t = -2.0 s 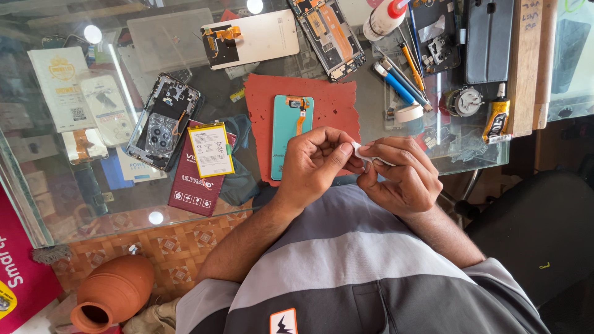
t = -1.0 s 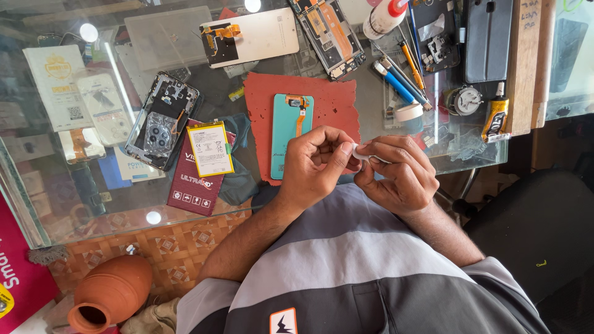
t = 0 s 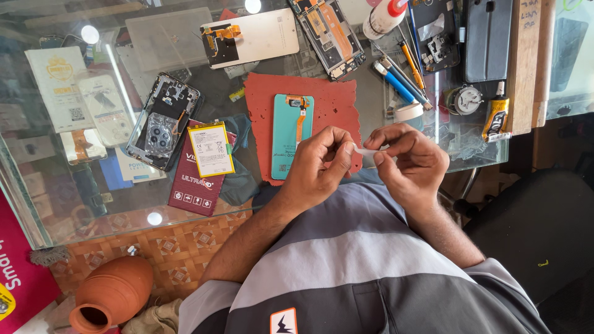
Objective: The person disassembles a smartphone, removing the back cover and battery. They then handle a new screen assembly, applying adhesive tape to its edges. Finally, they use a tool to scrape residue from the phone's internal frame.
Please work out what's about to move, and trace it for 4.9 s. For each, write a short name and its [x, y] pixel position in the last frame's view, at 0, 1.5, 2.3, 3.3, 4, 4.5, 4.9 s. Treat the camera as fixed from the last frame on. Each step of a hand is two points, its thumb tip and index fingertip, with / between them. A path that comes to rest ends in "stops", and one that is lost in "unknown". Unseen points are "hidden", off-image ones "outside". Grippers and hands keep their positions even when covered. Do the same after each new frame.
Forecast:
teal phone screen assembly with orange flex cable: [291, 135] [291, 135] [302, 119] [369, 183] stops
strip of white adhesive tape: [367, 155] [369, 138] [377, 136] [384, 122] [379, 133] stops
left hand: [350, 146]/[352, 150] [343, 141]/[348, 148] [316, 113]/[271, 81] [377, 148]/[377, 130] [361, 135]/[364, 132] stops
right hand: [377, 152]/[387, 157] [388, 139]/[394, 145] [389, 133]/[395, 137] [400, 127]/[406, 130] [397, 137]/[400, 135] stops

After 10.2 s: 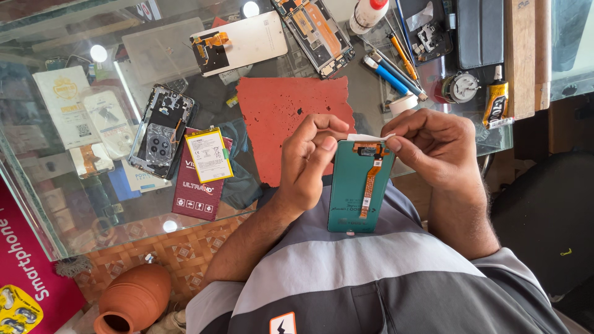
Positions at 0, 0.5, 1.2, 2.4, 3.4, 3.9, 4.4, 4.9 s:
strip of white adhesive tape: [368, 137] [368, 137] [365, 137] [365, 138] [367, 135] [360, 142] [361, 151] [359, 152]
left hand: [329, 141]/[340, 132] [345, 140]/[349, 140] [350, 144]/[353, 130] [342, 138]/[347, 136] [352, 140]/[351, 136] [352, 145]/[352, 133] [354, 160]/[350, 153] [353, 159]/[351, 153]
right hand: [393, 143]/[394, 137] [390, 143]/[391, 137] [389, 141]/[390, 134] [388, 142]/[388, 136] [413, 151]/[391, 128] [378, 147]/[378, 140] [378, 153]/[377, 150] [377, 158]/[376, 152]

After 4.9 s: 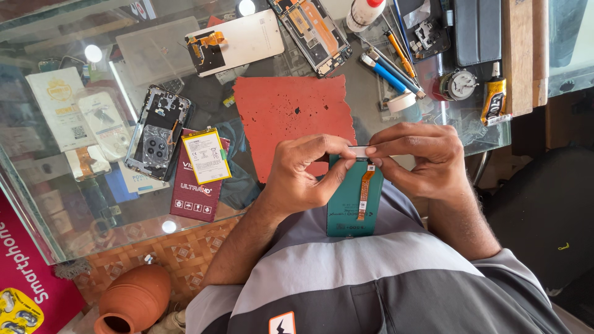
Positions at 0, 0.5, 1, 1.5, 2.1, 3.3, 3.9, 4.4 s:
teal phone screen assembly with orange flex cable: [355, 191] [356, 191] [355, 196] [356, 195] [373, 174] [354, 165] [352, 175] [352, 175]
left hand: [352, 159]/[349, 153] [341, 152]/[342, 146] [357, 155]/[357, 154] [353, 166]/[356, 156] [353, 178]/[358, 172] [354, 173]/[351, 156] [356, 182]/[355, 171] [347, 177]/[355, 161]
right hand: [376, 157]/[374, 152] [376, 156]/[374, 152] [378, 164]/[372, 160] [391, 187]/[373, 165] [364, 191]/[380, 164] [370, 164]/[373, 155] [354, 177]/[387, 172] [362, 169]/[378, 164]

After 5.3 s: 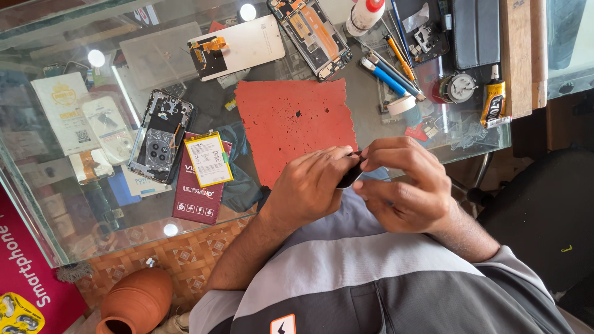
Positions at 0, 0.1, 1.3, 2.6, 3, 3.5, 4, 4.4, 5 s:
teal phone screen assembly with orange flex cable: [351, 174] [352, 173] [334, 174] [493, 22] [453, 22] stops
strip of white adhesive tape: hidden hidden [346, 150] [534, 47] [482, 51] stops
phone internal frame with orange flex cables: [309, 35] [309, 35] [309, 35] [311, 26] [299, 28] [273, 102] [283, 114] [283, 116] [259, 131]
yellow and black glue tube: [493, 101] [493, 101] [493, 101] [493, 101] [491, 84] [474, 97] stops
small thin metal scraper blade: hidden hidden hidden hidden hidden hidden [362, 107] [308, 96] [282, 92]
left hand: [344, 168]/[349, 156] [339, 172]/[349, 157] [333, 155]/[338, 163] [335, 76]/[318, 49] [316, 73]/[306, 66] [297, 142]/[286, 137] [280, 118]/[261, 102] [294, 118]/[272, 87] [259, 110]/[252, 95]
right hand: [359, 181]/[362, 181] [364, 177]/[365, 176] [363, 153]/[357, 149] [522, 42]/[537, 38] [474, 78]/[474, 71] [412, 102]/[414, 90] [373, 102]/[372, 98] [313, 98]/[312, 94] [287, 93]/[284, 86]

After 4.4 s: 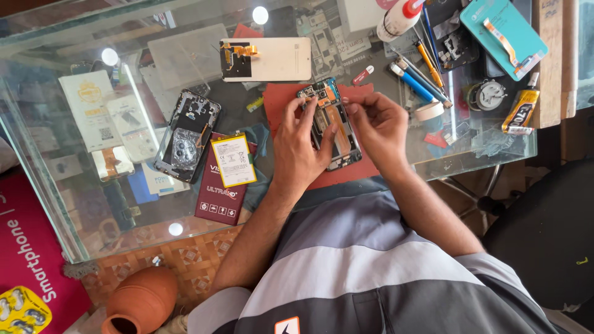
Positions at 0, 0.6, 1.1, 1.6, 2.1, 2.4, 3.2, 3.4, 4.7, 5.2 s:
phone internal frame with orange flex cables: [330, 124] [301, 138] [301, 137] [300, 138] [296, 137] [291, 126] [287, 143] [288, 144] [291, 144] [293, 146]
small thin metal scraper blade: [346, 104] [322, 99] [308, 96] [306, 97] [314, 125] [330, 154] [322, 122] [323, 122] [322, 121] hidden
left hand: [336, 125]/[315, 95] [298, 116]/[292, 102] [298, 118]/[292, 105] [298, 118]/[292, 105] [292, 114]/[287, 98] [285, 110]/[277, 92] [289, 138]/[259, 133] [289, 138]/[261, 134] [292, 138]/[266, 133] [295, 139]/[269, 134]
right hand: [352, 106]/[350, 102] [327, 101]/[325, 94] [310, 96]/[313, 90] [310, 98]/[310, 92] [317, 132]/[321, 129] [336, 157]/[338, 154] [328, 128]/[329, 124] stops

